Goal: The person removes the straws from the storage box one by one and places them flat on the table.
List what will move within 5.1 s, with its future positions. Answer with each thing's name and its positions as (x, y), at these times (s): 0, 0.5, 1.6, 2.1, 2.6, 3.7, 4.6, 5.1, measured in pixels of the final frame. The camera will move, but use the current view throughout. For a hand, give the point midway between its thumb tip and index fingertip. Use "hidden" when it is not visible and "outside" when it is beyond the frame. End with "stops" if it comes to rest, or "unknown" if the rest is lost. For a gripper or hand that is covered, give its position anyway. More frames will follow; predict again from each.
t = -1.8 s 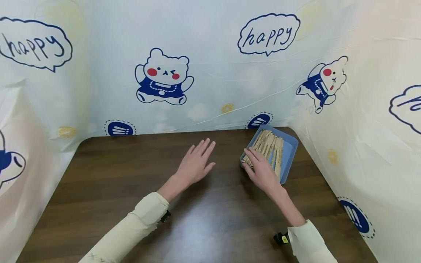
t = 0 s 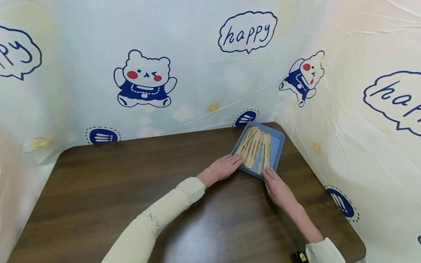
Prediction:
blue plastic tray: (258, 150) (258, 150) (254, 150) (246, 150) (237, 151) (218, 155) (206, 158) (201, 160)
paper-wrapped straw: (268, 154) (268, 153) (264, 153) (256, 153) (246, 154) (227, 155) (216, 157) (211, 158)
left hand: (233, 163) (234, 161) (230, 162) (223, 164) (215, 168) (199, 178) (189, 185) (184, 187)
right hand: (259, 176) (258, 175) (255, 176) (249, 176) (241, 178) (227, 182) (218, 184) (213, 185)

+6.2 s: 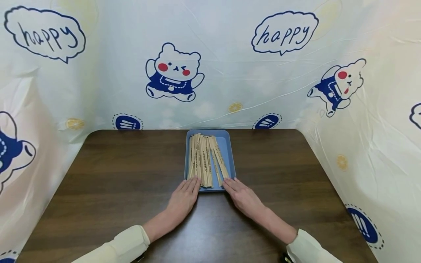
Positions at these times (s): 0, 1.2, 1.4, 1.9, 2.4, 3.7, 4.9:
right hand: (220, 188) (216, 180) (219, 172) (216, 159) (214, 154) (213, 157) (212, 158)

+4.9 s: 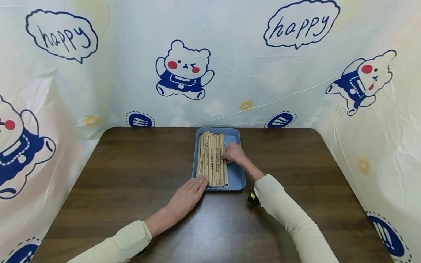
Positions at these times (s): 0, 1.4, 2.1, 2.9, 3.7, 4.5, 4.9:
paper-wrapped straw: (224, 160) (251, 156) (266, 164) (269, 165) stops
right hand: (222, 157) (245, 151) (260, 159) (263, 161) (261, 157) (234, 145) (223, 146)

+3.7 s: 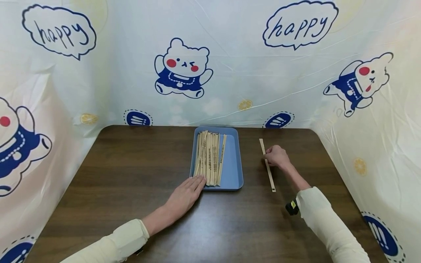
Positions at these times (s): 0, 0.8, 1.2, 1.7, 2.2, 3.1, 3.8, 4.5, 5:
paper-wrapped straw: (222, 159) (222, 159) (222, 159) (222, 159) (222, 160) (222, 159) (226, 158) (243, 153) (261, 158)
right hand: (259, 157) (232, 145) (221, 146) (216, 149) (216, 152) (218, 158) (220, 154) (235, 146) (253, 151)

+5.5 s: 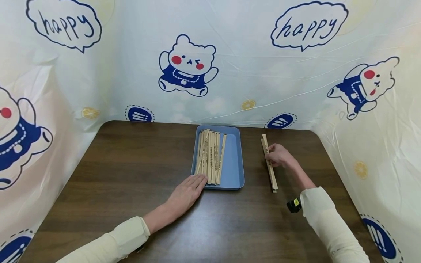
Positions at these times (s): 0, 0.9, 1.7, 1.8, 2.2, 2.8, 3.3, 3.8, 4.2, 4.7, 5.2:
right hand: (261, 155) (264, 158) (263, 159) (263, 159) (265, 158) (257, 151) (241, 146) (229, 146) (222, 148) (219, 150) (220, 151)

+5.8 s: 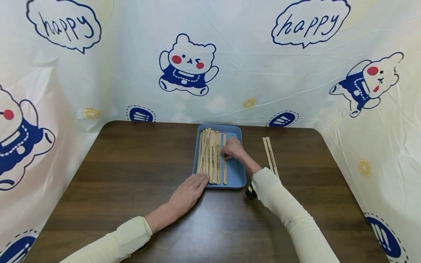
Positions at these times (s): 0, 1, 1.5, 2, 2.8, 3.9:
paper-wrapped straw: (225, 159) (228, 156) (237, 152) (255, 155) (278, 162) (276, 163)
right hand: (221, 152) (222, 147) (230, 140) (247, 144) (271, 152) (269, 154)

